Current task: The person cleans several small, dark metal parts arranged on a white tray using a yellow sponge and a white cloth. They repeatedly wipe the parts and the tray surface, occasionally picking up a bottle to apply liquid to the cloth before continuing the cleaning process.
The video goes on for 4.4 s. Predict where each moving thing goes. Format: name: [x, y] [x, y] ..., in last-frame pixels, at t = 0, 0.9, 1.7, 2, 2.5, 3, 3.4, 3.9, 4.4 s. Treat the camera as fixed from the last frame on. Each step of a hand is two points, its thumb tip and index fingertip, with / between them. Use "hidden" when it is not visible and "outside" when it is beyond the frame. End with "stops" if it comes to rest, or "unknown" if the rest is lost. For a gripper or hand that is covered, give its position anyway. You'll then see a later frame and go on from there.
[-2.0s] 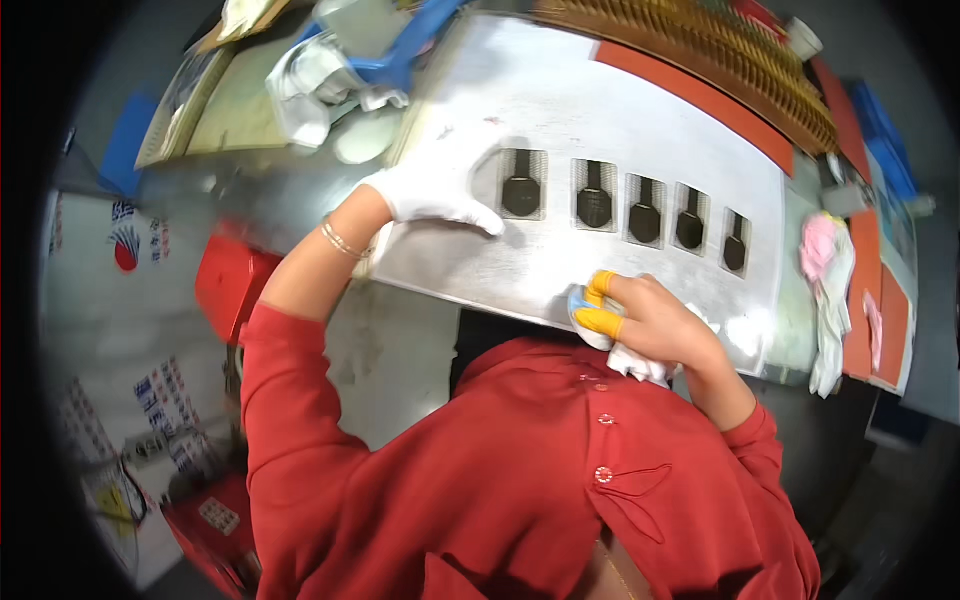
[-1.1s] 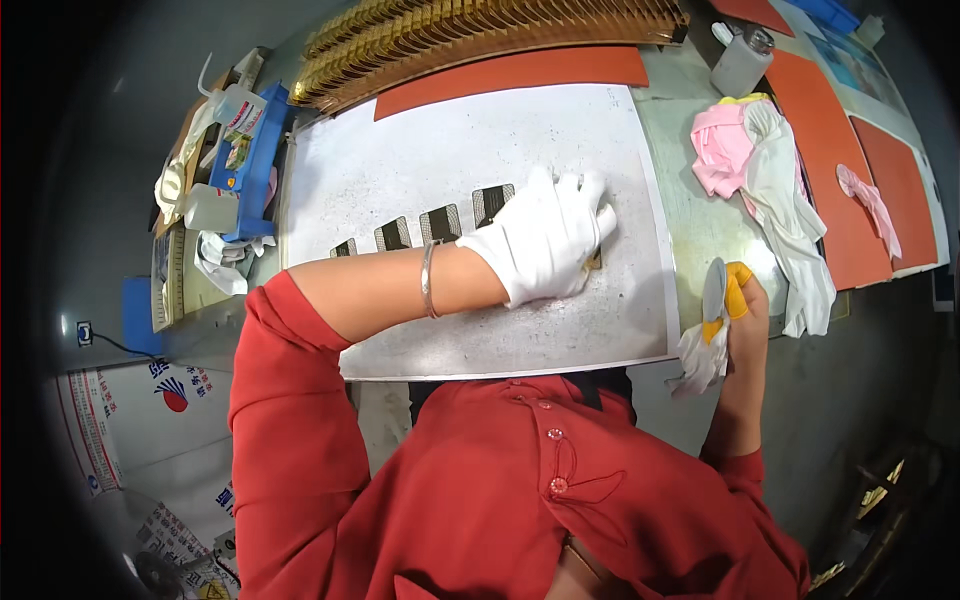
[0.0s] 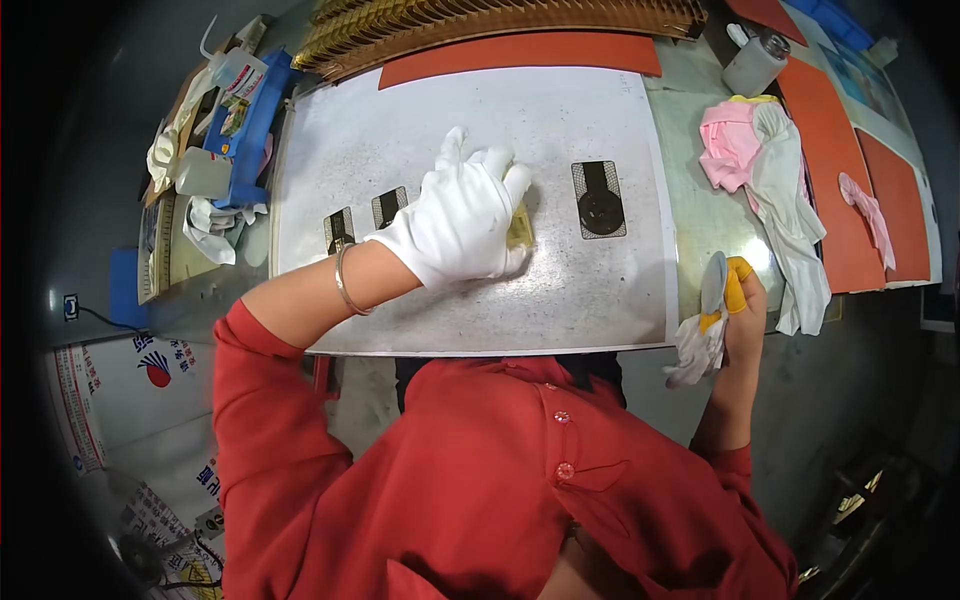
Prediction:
dark metal plate with round emblem: [339, 232] [339, 232] [339, 232] [343, 243] [349, 262] [325, 252] stops
dark metal plate with round emblem: [390, 210] hidden [404, 240] [387, 228] stops
dark metal plate with round emblem: hidden [450, 230] [441, 209] stops
dark metal plate with round emblem: [516, 219] [509, 199] stops
white cloth with round blue pad: [703, 327] [707, 324] [715, 324] [716, 324] [721, 323] [727, 326] [744, 321] [739, 325] [729, 324]
left hand: [514, 236]/[522, 173] [457, 247]/[454, 190] [402, 265]/[405, 203] [387, 269]/[370, 195] [350, 276]/[345, 239] [323, 290]/[310, 228] [279, 241]/[315, 209] [297, 227]/[330, 209] [299, 224]/[325, 212]

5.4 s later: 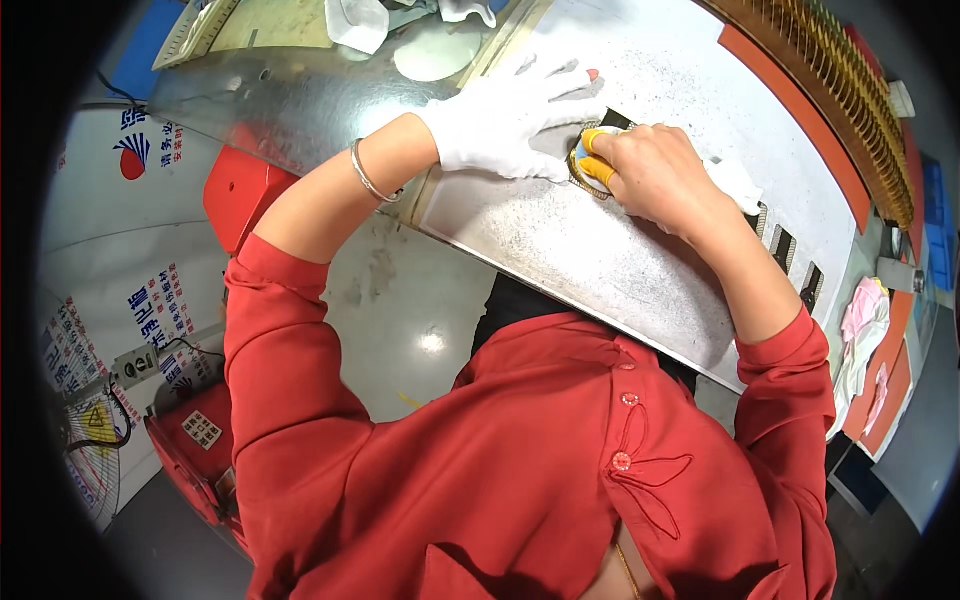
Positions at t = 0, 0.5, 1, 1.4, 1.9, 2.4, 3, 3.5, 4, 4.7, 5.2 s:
white cloth with round blue pad: [607, 162] [601, 167] [599, 163] [597, 162] [604, 200] [837, 379] [841, 368] stops
pink cloth with round pad: [879, 393] [879, 393] [879, 393] [879, 393] [879, 393] [879, 393] [879, 393] [873, 354] [907, 399] [807, 290] [813, 302]
left hand: [551, 164]/[604, 105] [560, 163]/[599, 107] [560, 163]/[601, 103] [561, 162]/[600, 103] [564, 158]/[603, 106] [573, 107]/[598, 75] [617, 97]/[604, 77] [629, 85]/[604, 69] [822, 169]/[779, 101] [819, 239]/[816, 285] [823, 306]/[839, 253]
right hand: [620, 165]/[606, 155] [616, 166]/[605, 163] [613, 171]/[605, 169] [616, 166]/[604, 164] [617, 210]/[613, 206] [849, 332]/[853, 333] [860, 348]/[867, 341] [879, 359]/[881, 356] [922, 391]/[926, 375] [812, 283]/[825, 260] [823, 279]/[820, 267]

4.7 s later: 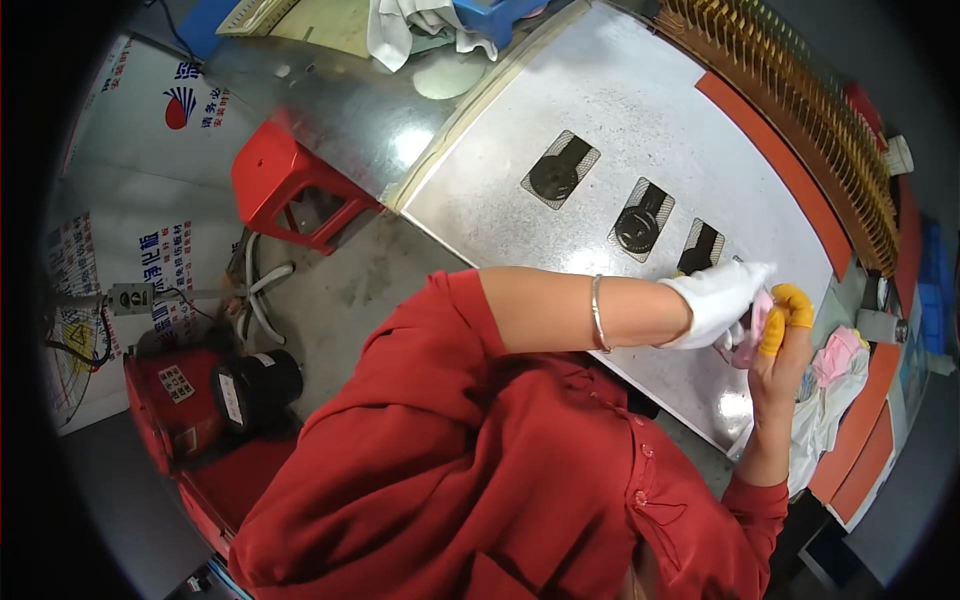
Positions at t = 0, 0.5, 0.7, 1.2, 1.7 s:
pink cloth with round pad: [756, 319] [769, 335] [759, 330] [756, 337] [780, 364]
left hand: [769, 267]/[765, 314] [770, 334]/[790, 280] [777, 314]/[770, 314] [778, 289]/[760, 328] [794, 337]/[781, 321]
right hand: [760, 310]/[775, 289] [774, 309]/[772, 298] [760, 311]/[772, 299] [757, 318]/[758, 311] [797, 331]/[791, 317]

